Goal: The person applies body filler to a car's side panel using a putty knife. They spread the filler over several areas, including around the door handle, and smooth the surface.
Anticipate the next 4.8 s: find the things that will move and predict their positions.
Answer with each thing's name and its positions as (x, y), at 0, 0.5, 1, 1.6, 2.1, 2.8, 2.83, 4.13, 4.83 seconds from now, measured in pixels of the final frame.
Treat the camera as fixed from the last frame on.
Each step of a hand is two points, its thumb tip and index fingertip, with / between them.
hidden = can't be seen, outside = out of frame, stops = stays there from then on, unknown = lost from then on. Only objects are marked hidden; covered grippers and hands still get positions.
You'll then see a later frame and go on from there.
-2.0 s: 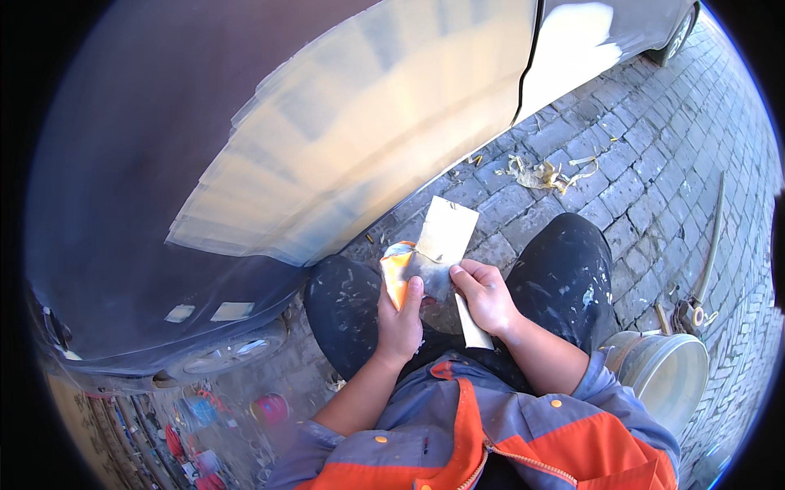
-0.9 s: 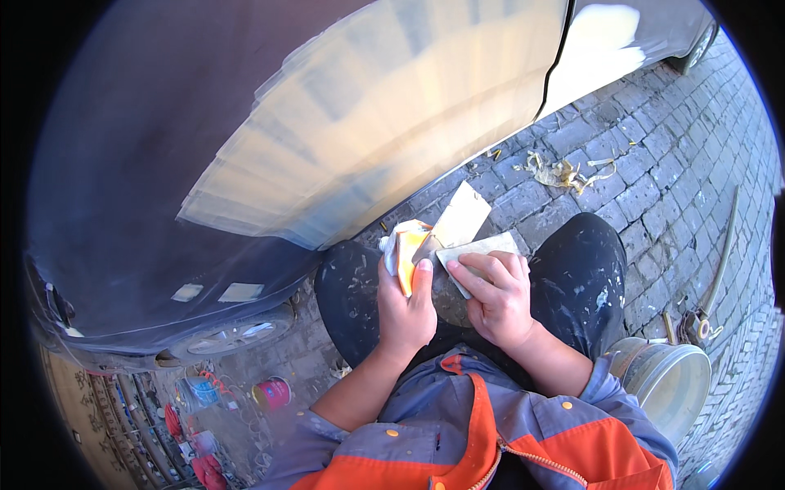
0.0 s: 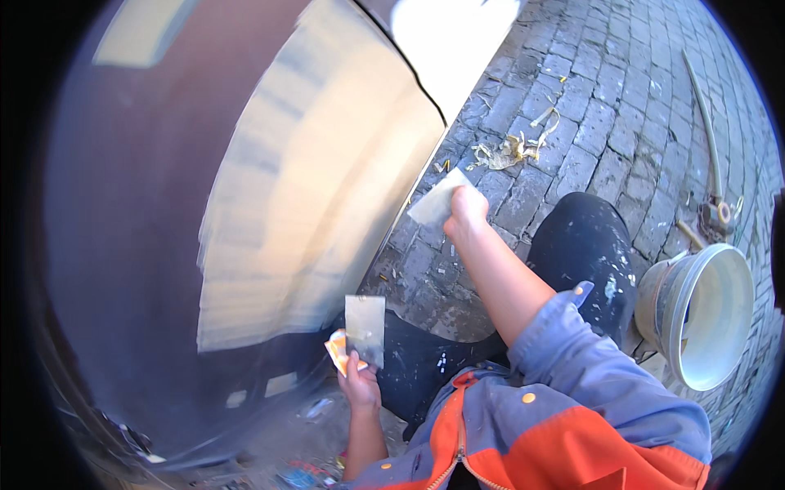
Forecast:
metal filler spreader blade: (439, 200) (417, 164) (429, 147) (415, 128) (425, 158) (428, 149) (430, 147) (428, 151) (422, 150)
metal filler mixing blade: (364, 330) (351, 345) stops
right hand: (452, 190)/(451, 181) (432, 150)/(428, 143) (427, 145)/(428, 134) (408, 139)/(412, 126) (432, 146)/(432, 143) (438, 141)/(438, 137) (442, 139)/(443, 135) (440, 147)/(437, 140) (434, 142)/(429, 135)

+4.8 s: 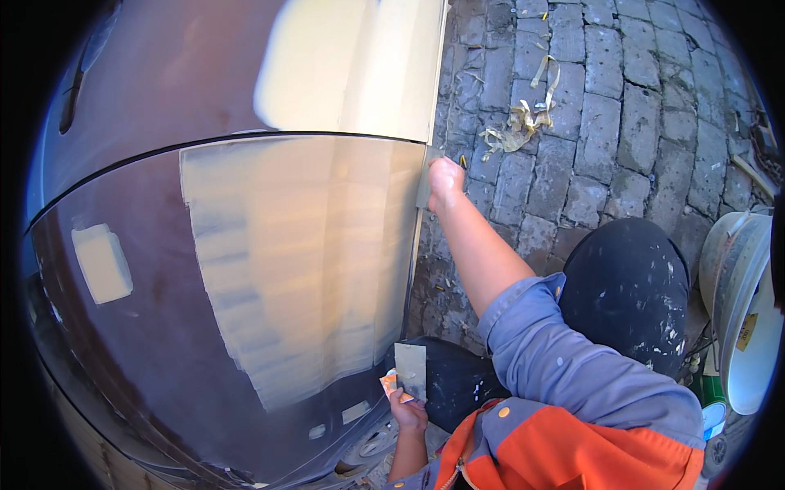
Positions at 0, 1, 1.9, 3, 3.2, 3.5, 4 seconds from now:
metal filler spreader blade: (427, 176) (379, 155) (386, 392) (414, 136) (420, 135) (431, 138) (441, 141)
metal filler mixing blade: (411, 370) (409, 368) (396, 359) (453, 363) (452, 363) (451, 364) (445, 368)
orange hardener tube: (390, 383) (389, 382) (361, 385) (422, 388) (421, 388) (421, 390) (417, 395)
left hand: (398, 387)/(399, 376) (396, 385)/(395, 372) (376, 391)/(359, 361) (435, 393)/(431, 376) (433, 393)/(430, 376) (432, 393)/(429, 378) (429, 399)/(424, 382)
right hand: (433, 166)/(431, 156) (378, 162)/(385, 146) (410, 397)/(367, 396) (423, 137)/(413, 128) (428, 138)/(418, 131) (438, 141)/(431, 138) (444, 144)/(443, 143)

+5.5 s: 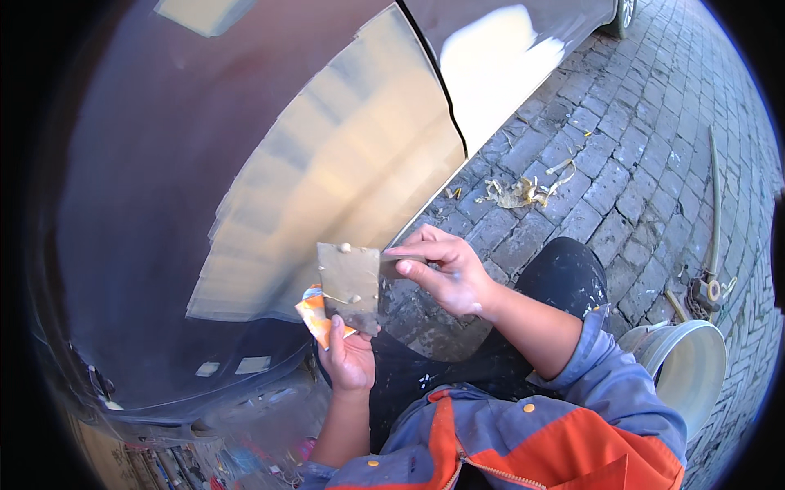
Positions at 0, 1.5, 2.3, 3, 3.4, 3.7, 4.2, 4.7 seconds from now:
metal filler spreader blade: (402, 260) (472, 186) (432, 216) (423, 251) (398, 276) (379, 284) (353, 295) (360, 318)
metal filler mixing blade: (350, 285) (357, 336) (343, 340) (336, 341) (317, 347) (322, 340) (341, 330) (344, 332)
orange hardener tube: (318, 315) (322, 357) (312, 363) (307, 366) (293, 375) (297, 370) (302, 356) (311, 360)
left hand: (333, 320)/(327, 295) (337, 363)/(333, 345) (325, 367)/(325, 351) (318, 370)/(315, 354) (304, 378)/(303, 362) (308, 372)/(306, 355) (315, 363)/(314, 340) (324, 368)/(325, 353)
right hand: (406, 262)/(393, 249) (476, 169)/(474, 169) (430, 221)/(429, 213) (422, 233)/(420, 238) (395, 261)/(390, 261) (376, 260)/(370, 261) (373, 304)/(352, 275) (374, 322)/(358, 303)

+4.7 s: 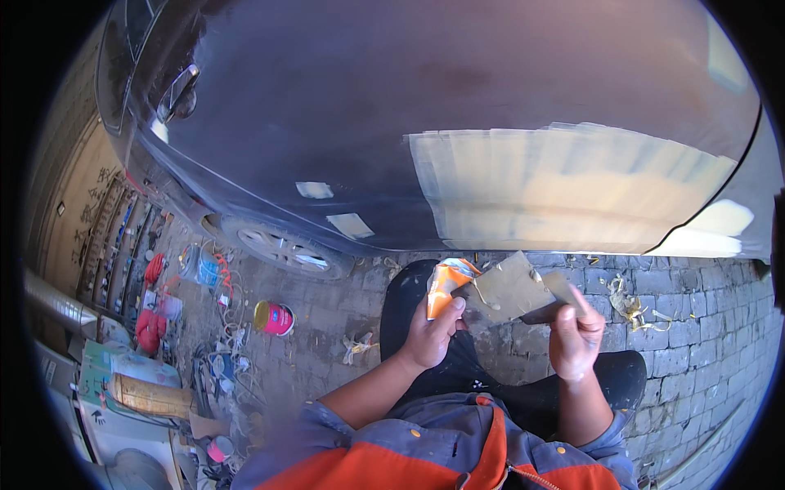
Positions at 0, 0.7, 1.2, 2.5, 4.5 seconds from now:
metal filler spreader blade: (552, 298) (461, 310) (433, 309) (339, 205) (334, 214)
metal filler mixing blade: (504, 289) (420, 333) (371, 299) (353, 332) (350, 328)
orange hardener tube: (448, 283) (379, 365) (337, 318) (366, 312) (359, 310)
left hand: (458, 301)/(463, 288) (397, 372)/(375, 351) (347, 327)/(330, 316) (350, 314)/(362, 303) (342, 314)/(355, 301)
right hand: (562, 311)/(561, 286) (465, 323)/(459, 301) (447, 294)/(438, 283) (336, 221)/(321, 198) (331, 233)/(315, 207)

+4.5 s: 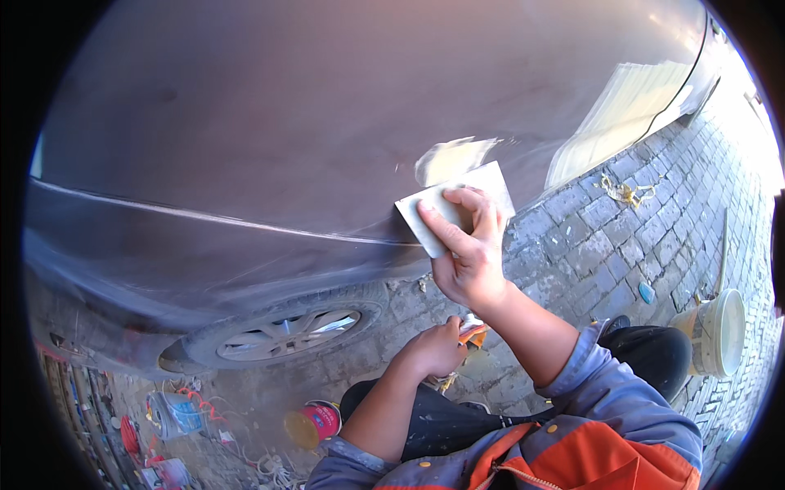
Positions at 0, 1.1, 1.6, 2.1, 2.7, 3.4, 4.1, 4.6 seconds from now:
metal filler spreader blade: (455, 206) (477, 184) (449, 187) (488, 215) (516, 287) (531, 264) (448, 186) (448, 182)
metal filler mixing blade: (478, 355) (477, 358) (475, 353) (484, 329) (496, 256) (461, 289) (479, 340) (478, 340)
orange hardener tube: (472, 330) (473, 328) (471, 329) (465, 304) (437, 273) (433, 280) (469, 312) (468, 313)
left hand: (461, 348)/(453, 326) (461, 345)/(453, 322) (461, 342)/(455, 321) (463, 321)/(448, 298) (452, 290)/(433, 262) (442, 299)/(417, 276) (463, 332)/(449, 306) (461, 333)/(449, 306)
right hand: (444, 242)/(422, 207) (457, 220)/(445, 178) (431, 223)/(412, 186) (492, 239)/(477, 204) (534, 301)/(517, 274) (543, 260)/(536, 233) (441, 218)/(406, 191) (439, 216)/(404, 189)

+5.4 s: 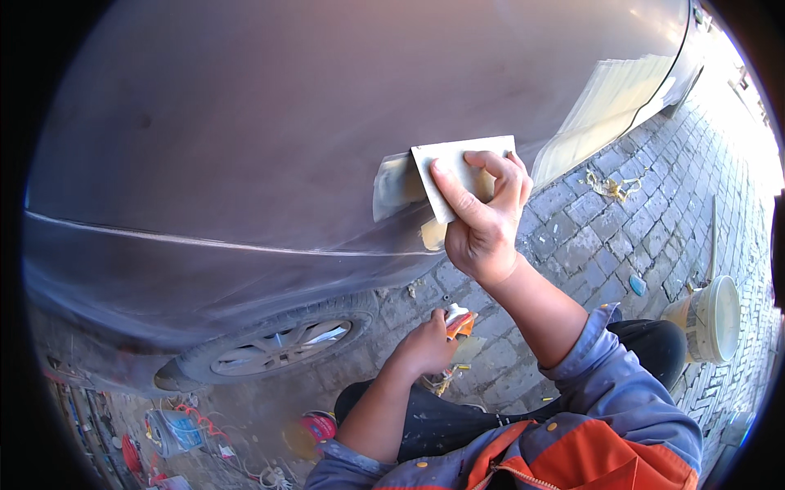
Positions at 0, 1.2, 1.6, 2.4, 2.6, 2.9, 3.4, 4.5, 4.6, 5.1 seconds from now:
metal filler spreader blade: (464, 174) (468, 174) (450, 205) (443, 183) (432, 203) (430, 223) (452, 174) (587, 205) (577, 221) (546, 274)
metal filler mixing blade: (467, 350) (469, 352) (471, 352) (471, 350) (471, 350) (472, 351) (471, 351) (494, 281) (496, 276) (479, 274)
orange hardener tube: (459, 322) (461, 324) (463, 324) (463, 323) (463, 323) (463, 325) (463, 323) (440, 276) (433, 278) (405, 279)
left hand: (451, 340)/(439, 315) (452, 343)/(441, 318) (456, 344)/(444, 316) (454, 342)/(441, 316) (455, 342)/(443, 316) (456, 342)/(443, 315) (456, 341)/(443, 315) (451, 297)/(440, 273) (445, 296)/(442, 275) (426, 294)/(421, 264)
right hand: (449, 199)/(426, 172) (450, 195)/(430, 172) (444, 230)/(416, 215) (432, 211)/(403, 186) (425, 233)/(393, 211) (429, 252)/(397, 233) (434, 198)/(410, 170) (588, 213)/(585, 189) (594, 224)/(587, 204) (545, 284)/(524, 271)

